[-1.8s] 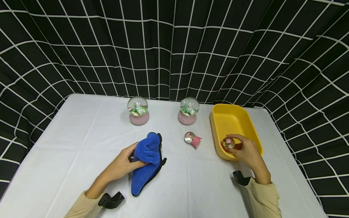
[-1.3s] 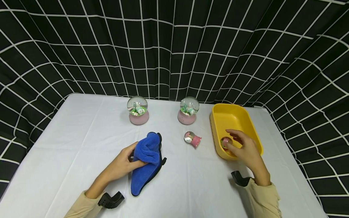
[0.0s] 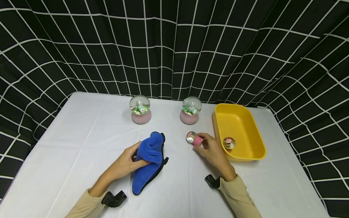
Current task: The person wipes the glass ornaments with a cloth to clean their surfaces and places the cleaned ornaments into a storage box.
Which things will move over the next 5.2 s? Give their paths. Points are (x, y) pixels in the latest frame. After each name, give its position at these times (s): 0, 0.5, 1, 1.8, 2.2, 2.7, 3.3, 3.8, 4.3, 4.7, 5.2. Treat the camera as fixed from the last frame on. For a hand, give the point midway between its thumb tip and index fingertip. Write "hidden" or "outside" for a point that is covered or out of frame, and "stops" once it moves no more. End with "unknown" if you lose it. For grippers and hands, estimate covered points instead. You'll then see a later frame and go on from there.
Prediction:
blue cleaning cloth: (149, 160) (150, 158) (150, 157) (153, 163) (151, 164) (155, 167) (151, 167) (155, 163) stops
small snow globe with pink base: (194, 139) (193, 140) (177, 152) (168, 160) stops
left hand: (155, 152) (152, 149) (151, 149) (155, 155) (155, 156) (161, 159) (156, 154) (159, 161) (155, 160) (159, 161) (159, 158)
right hand: (199, 141) (200, 142) (185, 154) (173, 161) (174, 164) (172, 165) (173, 164) (175, 158) (176, 157) (174, 161) (173, 164)

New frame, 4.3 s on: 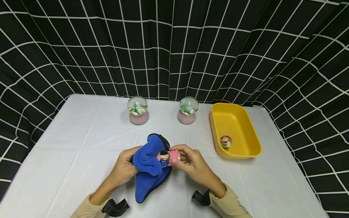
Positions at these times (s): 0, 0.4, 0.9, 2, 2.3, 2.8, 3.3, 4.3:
left hand: (153, 159) (157, 160) (157, 157) (158, 157) (157, 160) (155, 155) (158, 161) (160, 164)
right hand: (174, 156) (172, 160) (171, 162) (169, 163) (170, 159) (172, 159) (168, 166) (172, 161)

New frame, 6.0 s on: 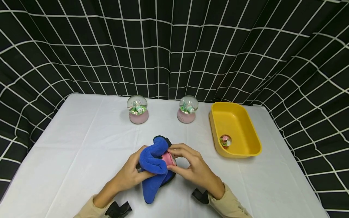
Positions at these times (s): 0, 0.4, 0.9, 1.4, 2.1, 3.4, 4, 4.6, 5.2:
blue cleaning cloth: (154, 167) (153, 164) (153, 162) (153, 164) (151, 159) (151, 164) (149, 164) (150, 161) (153, 168)
small snow globe with pink base: (166, 159) (167, 156) (167, 154) (170, 153) (173, 149) (171, 161) (169, 162) (169, 159) (170, 164)
left hand: (161, 161) (158, 158) (155, 155) (157, 158) (153, 149) (157, 151) (154, 151) (155, 153) (160, 158)
right hand: (170, 161) (173, 156) (175, 152) (172, 154) (177, 151) (171, 162) (172, 163) (172, 161) (170, 166)

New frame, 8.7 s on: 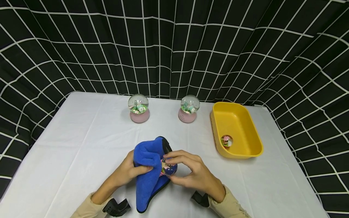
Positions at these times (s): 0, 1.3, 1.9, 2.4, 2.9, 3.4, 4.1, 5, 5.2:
blue cleaning cloth: (150, 170) (149, 169) (149, 173) (151, 166) (151, 162) stops
small snow globe with pink base: (168, 167) (168, 168) (169, 169) (170, 164) (187, 147) (197, 140) (225, 138) (243, 140) (240, 142)
left hand: (159, 159) (157, 158) (159, 161) (156, 154) (154, 152) (157, 152) (155, 155) stops
right hand: (171, 170) (169, 170) (171, 172) (175, 168) (193, 150) (204, 142) (230, 139) (247, 139) (244, 140)

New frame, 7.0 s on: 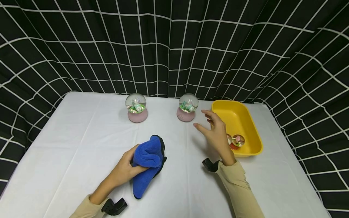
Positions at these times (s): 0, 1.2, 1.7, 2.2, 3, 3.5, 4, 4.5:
blue cleaning cloth: (148, 163) (148, 163) (148, 164) (148, 164) (147, 160) (145, 158) (143, 156) (138, 150)
large snow globe with green ornament and mauve base: (188, 108) (188, 108) (188, 114) (185, 124) (179, 136) (177, 140) (176, 140) (175, 136)
left hand: (154, 156) (155, 157) (155, 156) (155, 156) (151, 152) (148, 149) (146, 147) (139, 141)
right hand: (202, 118) (193, 105) (193, 112) (191, 122) (182, 139) (178, 145) (178, 144) (178, 142)

